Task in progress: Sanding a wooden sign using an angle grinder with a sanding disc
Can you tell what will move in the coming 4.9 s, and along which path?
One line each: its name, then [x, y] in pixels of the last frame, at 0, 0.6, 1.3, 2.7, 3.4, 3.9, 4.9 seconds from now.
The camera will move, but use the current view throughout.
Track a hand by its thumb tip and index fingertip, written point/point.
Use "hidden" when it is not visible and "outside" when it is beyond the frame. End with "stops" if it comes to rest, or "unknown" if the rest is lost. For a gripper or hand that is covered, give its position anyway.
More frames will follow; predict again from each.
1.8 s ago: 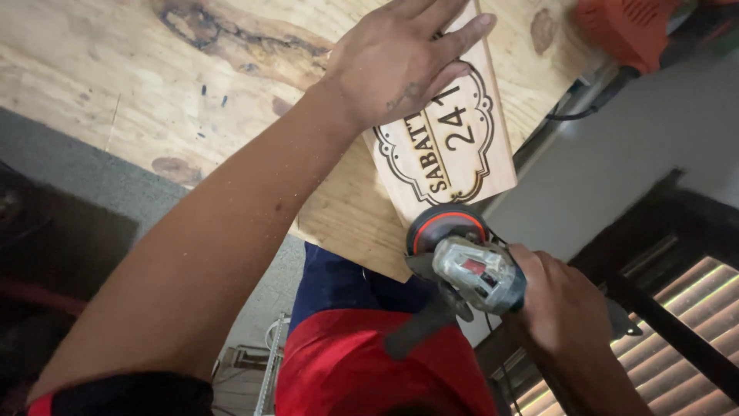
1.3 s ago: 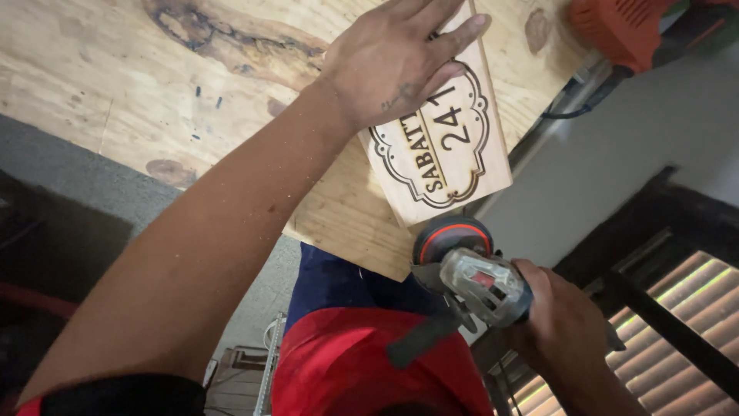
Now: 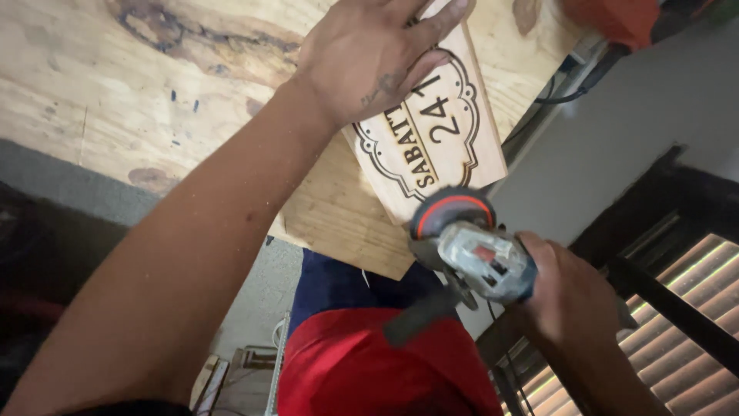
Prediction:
angle grinder with sanding disc: [490, 266] [500, 277] [505, 262] [489, 260] [520, 237] [534, 241] [530, 247]
right hand: [503, 285]/[513, 257] [511, 302]/[516, 264] [509, 300]/[520, 254] [521, 286]/[511, 249] [533, 284]/[552, 226] [547, 274]/[557, 242] [547, 284]/[555, 240]

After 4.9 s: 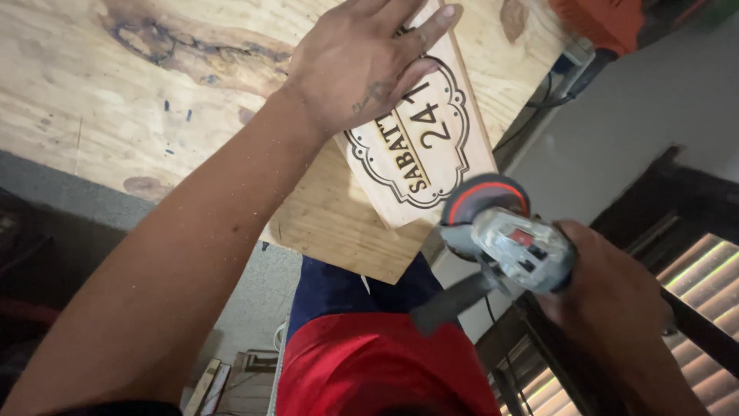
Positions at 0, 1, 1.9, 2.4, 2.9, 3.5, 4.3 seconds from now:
engraved wooden sign: [404, 114] [410, 114] [408, 111] [398, 118] [381, 122] [317, 144] [309, 131]
angle grinder with sanding disc: [525, 252] [529, 279] [507, 210] [557, 344] [517, 318] [467, 287] [363, 258]
left hand: [435, 68]/[452, 13] [437, 64]/[455, 13] [438, 61]/[464, 7] [445, 220]/[468, 187] [443, 215]/[468, 191] [242, 177]/[244, 130] [239, 144]/[260, 90]
right hand: [542, 289]/[550, 245] [546, 317]/[547, 274] [519, 261]/[539, 195] [549, 359]/[574, 334] unknown

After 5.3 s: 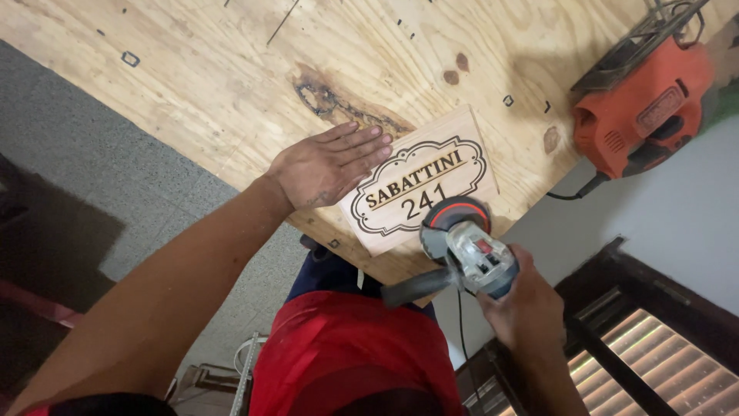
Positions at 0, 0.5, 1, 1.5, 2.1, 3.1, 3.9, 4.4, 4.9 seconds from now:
angle grinder with sanding disc: [482, 260] [456, 266] [442, 268] [428, 258] [414, 261] [446, 244] [428, 250] [465, 233] [494, 261]
right hand: [472, 299]/[506, 252] [454, 297]/[477, 255] [447, 297]/[467, 259] [442, 278]/[452, 247] [427, 285]/[446, 250] [446, 279]/[474, 229] [445, 284]/[464, 235] [462, 274]/[489, 224] [501, 298]/[517, 249]

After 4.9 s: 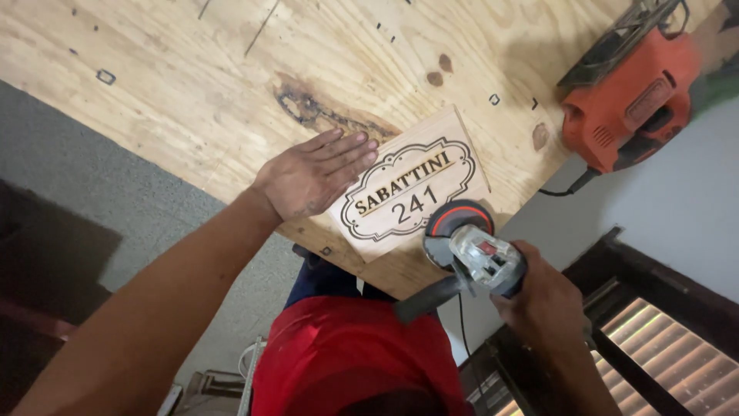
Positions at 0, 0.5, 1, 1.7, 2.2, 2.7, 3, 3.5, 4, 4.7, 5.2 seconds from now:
engraved wooden sign: [408, 186] [409, 182] [407, 183] [394, 209] [396, 198] [392, 200] stops
angle grinder with sanding disc: [487, 261] [445, 247] [484, 253] [499, 259] [468, 254] [468, 265] [461, 252] [454, 260] [450, 248] [453, 242] [436, 246]
left hand: [352, 185]/[374, 155] [354, 188]/[377, 156] [351, 185]/[378, 155] [362, 173]/[363, 136] [364, 164]/[365, 124] [360, 165]/[361, 128] [359, 167]/[360, 130] [345, 160]/[356, 125] [357, 165]/[361, 127] stops
right hand: [496, 298]/[510, 248] [449, 275]/[469, 233] [492, 288]/[507, 245] [519, 281]/[507, 237] [490, 259]/[473, 236] [484, 263]/[474, 243] [495, 252]/[458, 224] [480, 255]/[451, 231] [480, 249]/[452, 222] [482, 240]/[454, 215] [471, 248]/[434, 221]

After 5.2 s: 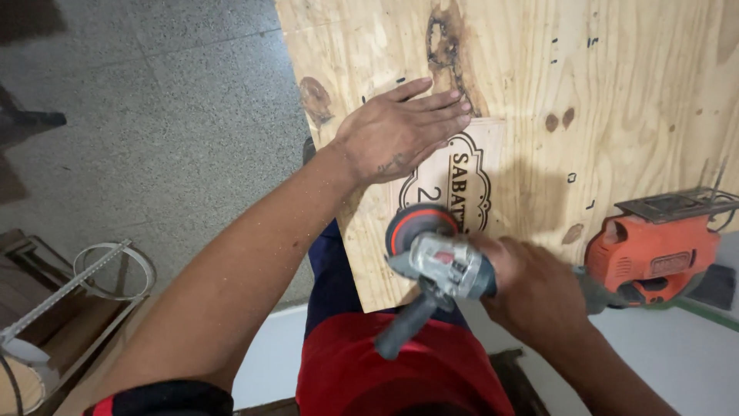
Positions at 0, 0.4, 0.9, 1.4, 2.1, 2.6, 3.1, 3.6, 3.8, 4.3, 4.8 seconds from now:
angle grinder with sanding disc: [454, 267] [454, 255] [480, 242] [490, 231] [497, 210] [506, 218] [507, 217] [515, 236] [515, 216] [513, 220] [496, 242]
left hand: [442, 143]/[471, 122] [444, 141]/[473, 119] [448, 141]/[469, 119] [441, 135]/[463, 123] [424, 139]/[464, 124] [425, 140]/[465, 122] [426, 144]/[465, 124] [424, 139]/[465, 125] [426, 141]/[465, 123] [429, 143]/[468, 124] [432, 140]/[466, 125]
right hand: [484, 289]/[470, 244] [483, 279]/[474, 230] [499, 269]/[504, 215] [511, 252]/[516, 205] [526, 243]/[524, 185] [529, 244]/[533, 199] [524, 244]/[531, 198] [535, 255]/[539, 208] [531, 249]/[542, 197] [535, 255]/[539, 201] [518, 272]/[519, 228]

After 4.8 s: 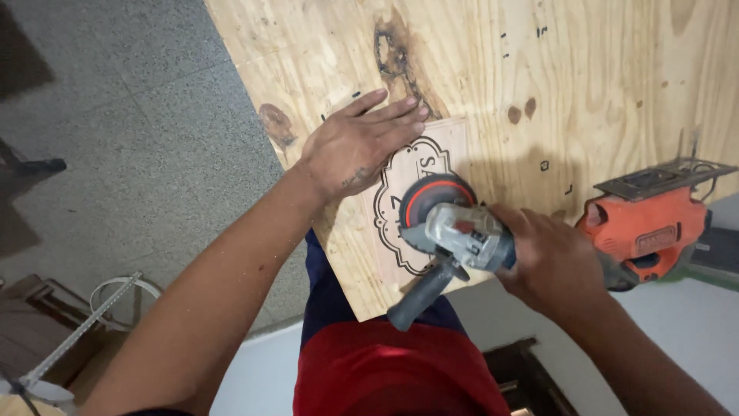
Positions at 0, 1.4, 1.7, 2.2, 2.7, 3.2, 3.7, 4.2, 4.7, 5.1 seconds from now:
angle grinder with sanding disc: [472, 238] [480, 250] [481, 285] [484, 312] [480, 256] [483, 322] [486, 312] [481, 327] [475, 308] [476, 308]
left hand: [397, 145]/[427, 127] [406, 146]/[425, 127] [408, 145]/[427, 126] [410, 146]/[428, 128] [408, 146]/[429, 128] [413, 148]/[429, 129] stops
right hand: [497, 265]/[493, 222] [510, 277]/[501, 230] [501, 297]/[497, 266] [498, 315]/[501, 301] [501, 284]/[500, 235] [503, 340]/[501, 315] [508, 329]/[499, 304] [499, 342]/[496, 315] [500, 331]/[495, 292] [497, 325]/[495, 291]

